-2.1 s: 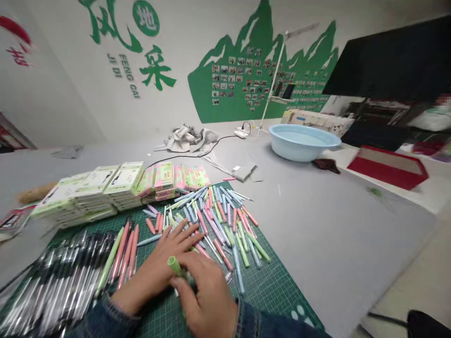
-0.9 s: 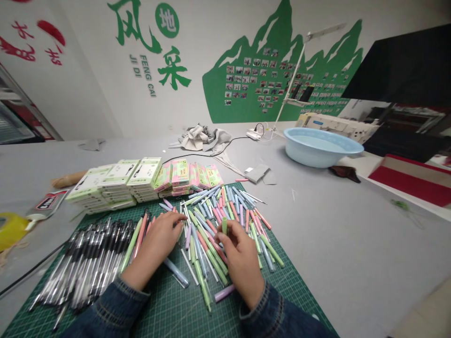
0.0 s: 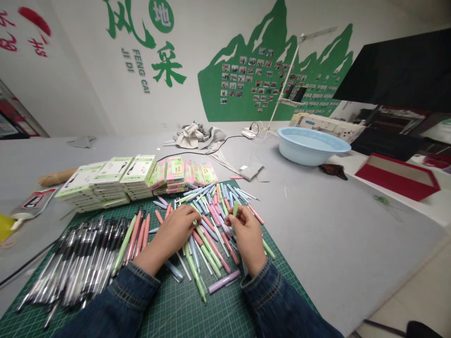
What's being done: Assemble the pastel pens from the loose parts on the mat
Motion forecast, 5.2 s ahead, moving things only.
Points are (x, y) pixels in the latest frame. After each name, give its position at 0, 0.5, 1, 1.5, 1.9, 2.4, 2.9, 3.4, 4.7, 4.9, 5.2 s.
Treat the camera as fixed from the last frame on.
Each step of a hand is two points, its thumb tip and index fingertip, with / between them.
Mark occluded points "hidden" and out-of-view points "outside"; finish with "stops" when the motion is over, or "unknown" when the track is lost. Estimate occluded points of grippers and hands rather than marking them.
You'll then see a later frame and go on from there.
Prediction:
green pen barrel: (235, 209) (234, 209) (232, 213) (230, 214) (231, 214) (232, 213) (224, 218) (208, 234) (217, 225) (217, 224) (214, 227)
left hand: (195, 224)/(200, 226) (191, 227)/(196, 229) (187, 219)/(194, 217) (181, 218)/(183, 220) (191, 224)/(193, 224) (193, 226)/(194, 230) (190, 232)/(194, 236) (187, 239)/(195, 240) (187, 226)/(189, 231) (182, 227)/(184, 231) (174, 222)/(177, 222)
right hand: (231, 216)/(230, 214) (230, 218)/(230, 216) (227, 219)/(227, 219) (226, 222)/(225, 221) (227, 221)/(227, 221) (228, 220)/(228, 219) (221, 227)/(220, 225) (207, 246)/(202, 242) (215, 235)/(212, 233) (217, 235)/(212, 234) (216, 237)/(209, 237)

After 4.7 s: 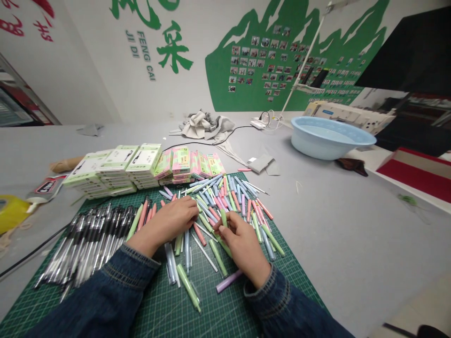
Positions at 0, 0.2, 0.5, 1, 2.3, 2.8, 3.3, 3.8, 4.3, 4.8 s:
green pen barrel: (224, 219) (224, 218) (221, 221) (215, 227) (201, 247) (202, 244) (207, 244) (220, 236) stops
white pen refill: hidden (202, 229) (198, 223) (193, 215) (192, 225) (194, 230) (201, 230) (215, 218) (218, 216) (219, 217)
left hand: (193, 218)/(194, 223) (187, 219)/(189, 223) (178, 214)/(182, 214) (173, 207)/(176, 204) (192, 215)/(192, 217) (197, 219)/(197, 223) (200, 221)/(206, 223) (199, 230)/(201, 232) (201, 242)/(204, 245) (184, 235)/(189, 238)
right hand: (222, 229)/(218, 227) (223, 229)/(218, 228) (223, 231)/(215, 231) (218, 237)/(209, 235) (199, 256)/(189, 247) (201, 252)/(192, 242) (208, 236)/(201, 245) (219, 224)/(210, 225) (222, 219)/(213, 220) (223, 220)/(214, 221)

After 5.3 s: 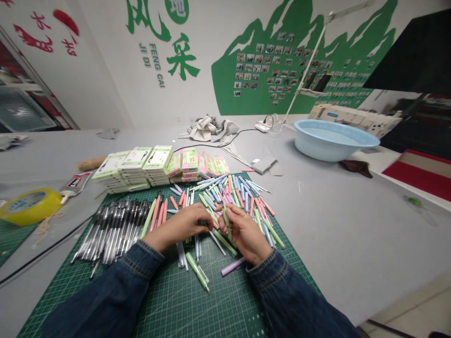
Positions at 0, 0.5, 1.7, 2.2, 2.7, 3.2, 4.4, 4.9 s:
green pen barrel: (227, 222) (227, 222) (223, 220) (221, 225) (220, 227) (224, 227) (223, 229) (218, 237)
white pen refill: (224, 207) (224, 207) (221, 205) (217, 212) (217, 212) (220, 213) (218, 216) (208, 219)
left hand: (209, 229)/(213, 229) (188, 227)/(188, 228) (164, 245)/(171, 246) (176, 235)/(181, 235) (181, 210)/(183, 209) (188, 198)/(190, 200) (189, 237)/(190, 240) (194, 200)/(193, 195)
right hand: (227, 209)/(219, 209) (226, 208)/(219, 209) (224, 210)/(217, 212) (221, 213)/(213, 215) (220, 213)/(212, 215) (222, 212)/(215, 213) (219, 215)/(212, 216) (212, 222)/(202, 220)

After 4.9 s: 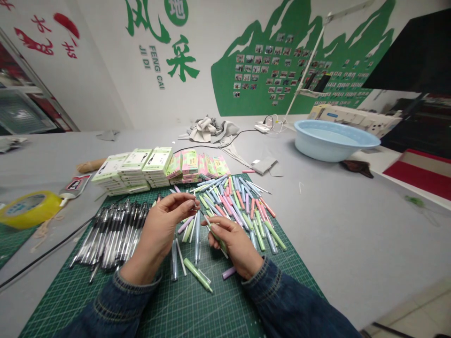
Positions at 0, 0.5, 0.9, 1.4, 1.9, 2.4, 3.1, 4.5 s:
green pen barrel: (218, 240) (220, 243) (216, 239) (220, 232) (222, 230) (221, 233) (218, 239) (212, 243)
white pen refill: (208, 222) (207, 220) (209, 221) (216, 215) (218, 214) (215, 216) (208, 219) hidden
green pen top section: hidden hidden hidden hidden (187, 230) (193, 224) (192, 194) (199, 215)
left hand: (194, 202)/(193, 198) (202, 209)/(200, 205) (179, 201)/(183, 198) (182, 223)/(184, 224) (186, 213)/(186, 215) (191, 227)/(186, 232) (195, 194)/(194, 195) (202, 218)/(205, 216)
right hand: (212, 225)/(203, 223) (212, 225)/(202, 223) (213, 224)/(204, 224) (220, 217)/(210, 217) (221, 216)/(213, 215) (219, 217)/(211, 217) (212, 225)/(204, 222) (209, 229)/(205, 239)

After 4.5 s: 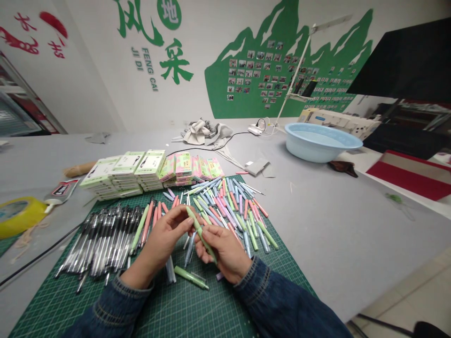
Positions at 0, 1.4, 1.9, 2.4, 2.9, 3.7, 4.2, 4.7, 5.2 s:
green pen barrel: (206, 244) (199, 237) (198, 235) (199, 236) (205, 249) (202, 249) (211, 236) (221, 223) (224, 220)
white pen refill: hidden hidden hidden hidden (196, 231) (192, 227) (205, 218) (219, 205) (222, 203)
green pen top section: (192, 217) (188, 219) (185, 215) (189, 218) (187, 213) (179, 205) (181, 218) hidden hidden
left hand: (195, 220)/(198, 218) (195, 223)/(187, 220) (197, 217)/(188, 224) (195, 214)/(184, 219) (190, 210)/(187, 215) (183, 201)/(180, 203) (185, 223)/(174, 229) (190, 205)/(193, 206) (197, 206)/(199, 205)
right hand: (203, 230)/(199, 241) (197, 240)/(197, 237) (195, 242)/(195, 233) (196, 240)/(197, 233) (198, 237)/(192, 233) (199, 240)/(190, 233) (209, 227)/(203, 221) (221, 214)/(218, 207) (224, 212)/(221, 205)

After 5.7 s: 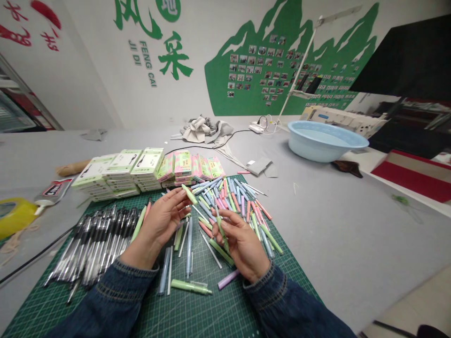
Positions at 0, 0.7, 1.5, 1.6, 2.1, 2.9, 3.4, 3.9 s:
green pen barrel: (222, 232) (215, 237) (215, 243) (215, 248) (212, 247) (209, 251) (213, 258) (204, 243)
white pen refill: (217, 212) (207, 220) hidden hidden hidden hidden hidden hidden
green pen top section: (189, 194) (197, 199) (200, 215) (199, 216) (200, 222) (199, 223) (198, 223) (190, 222)
left hand: (188, 194)/(188, 190) (197, 198)/(198, 196) (200, 216)/(203, 212) (198, 217)/(202, 213) (202, 223)/(202, 212) (202, 221)/(206, 214) (198, 219)/(202, 215) (183, 211)/(185, 206)
right hand: (221, 222)/(217, 214) (213, 229)/(208, 221) (207, 236)/(207, 233) (210, 232)/(203, 237) (203, 241)/(206, 242) (207, 232)/(199, 244) (206, 235)/(196, 243) (206, 241)/(193, 232)

